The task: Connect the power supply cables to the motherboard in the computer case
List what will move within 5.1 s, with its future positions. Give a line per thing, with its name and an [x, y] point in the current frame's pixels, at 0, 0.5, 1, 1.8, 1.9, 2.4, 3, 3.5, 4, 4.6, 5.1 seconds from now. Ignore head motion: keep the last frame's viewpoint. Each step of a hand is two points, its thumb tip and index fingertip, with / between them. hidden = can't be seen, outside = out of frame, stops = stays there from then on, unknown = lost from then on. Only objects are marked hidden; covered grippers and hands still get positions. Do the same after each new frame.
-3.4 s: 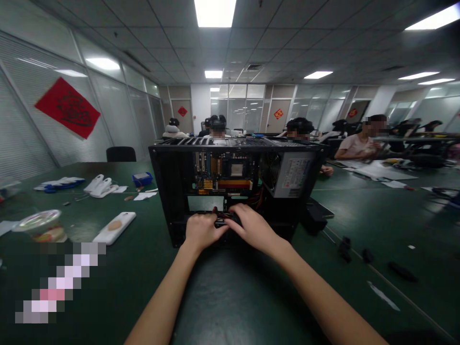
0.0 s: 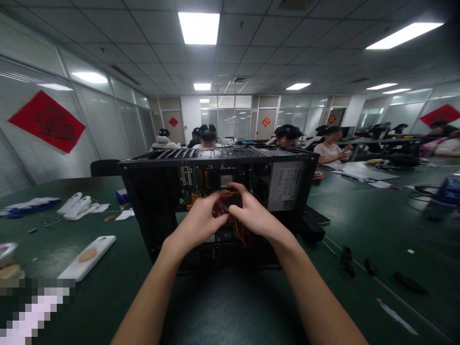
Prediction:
multicolored power cable bundle: [231, 213] [235, 218] [231, 214] [228, 221] stops
left hand: [228, 215]/[234, 194] [227, 212]/[234, 194] [221, 205]/[224, 195] [221, 213]/[224, 213] [220, 213]/[224, 212] [222, 213]/[222, 211] [220, 212]/[221, 211] [222, 213]/[222, 212] [222, 213]/[222, 209] [221, 211]/[220, 210] [222, 217]/[222, 219]
right hand: [230, 208]/[225, 185] [230, 206]/[226, 183] [240, 198]/[228, 187] [241, 213]/[237, 210] [241, 214]/[236, 210] [240, 215]/[236, 211] [239, 218]/[237, 214] stops

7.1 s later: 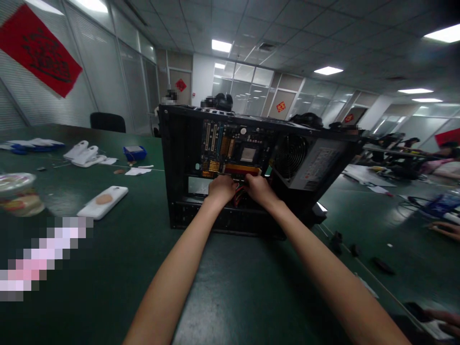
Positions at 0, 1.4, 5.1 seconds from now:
black computer case: [247, 172] [241, 176] [188, 177]
multicolored power cable bundle: [239, 193] [204, 191] [204, 191]
right hand: [247, 186]/[245, 182] [255, 215]/[264, 207] [115, 240]/[119, 232]

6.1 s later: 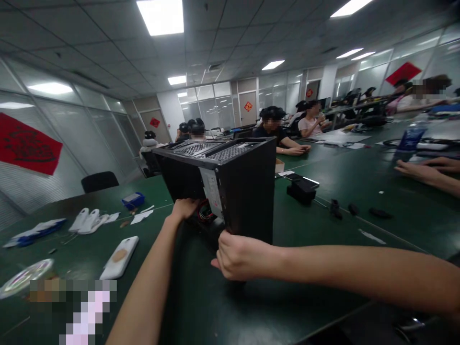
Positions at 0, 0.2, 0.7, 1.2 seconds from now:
black computer case: [219, 196] [221, 195] [222, 194] [228, 180]
right hand: [214, 266]/[224, 256] [206, 263]/[217, 259] [208, 256]/[200, 241] [247, 211]/[250, 204]

